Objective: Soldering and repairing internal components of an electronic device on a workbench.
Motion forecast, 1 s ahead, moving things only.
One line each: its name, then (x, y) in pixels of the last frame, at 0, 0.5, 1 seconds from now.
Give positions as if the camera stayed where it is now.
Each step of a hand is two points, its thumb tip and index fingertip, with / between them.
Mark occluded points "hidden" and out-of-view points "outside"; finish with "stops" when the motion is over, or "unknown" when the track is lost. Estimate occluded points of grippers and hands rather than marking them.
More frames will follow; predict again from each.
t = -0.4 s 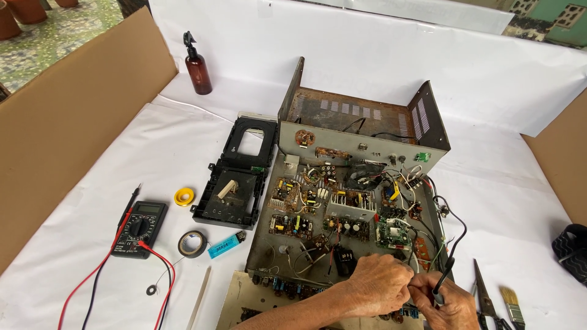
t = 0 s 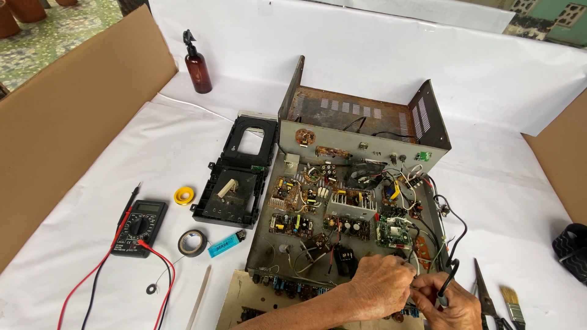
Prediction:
left hand: (406, 283)/(400, 281) (411, 289)/(407, 277) (417, 288)/(417, 271)

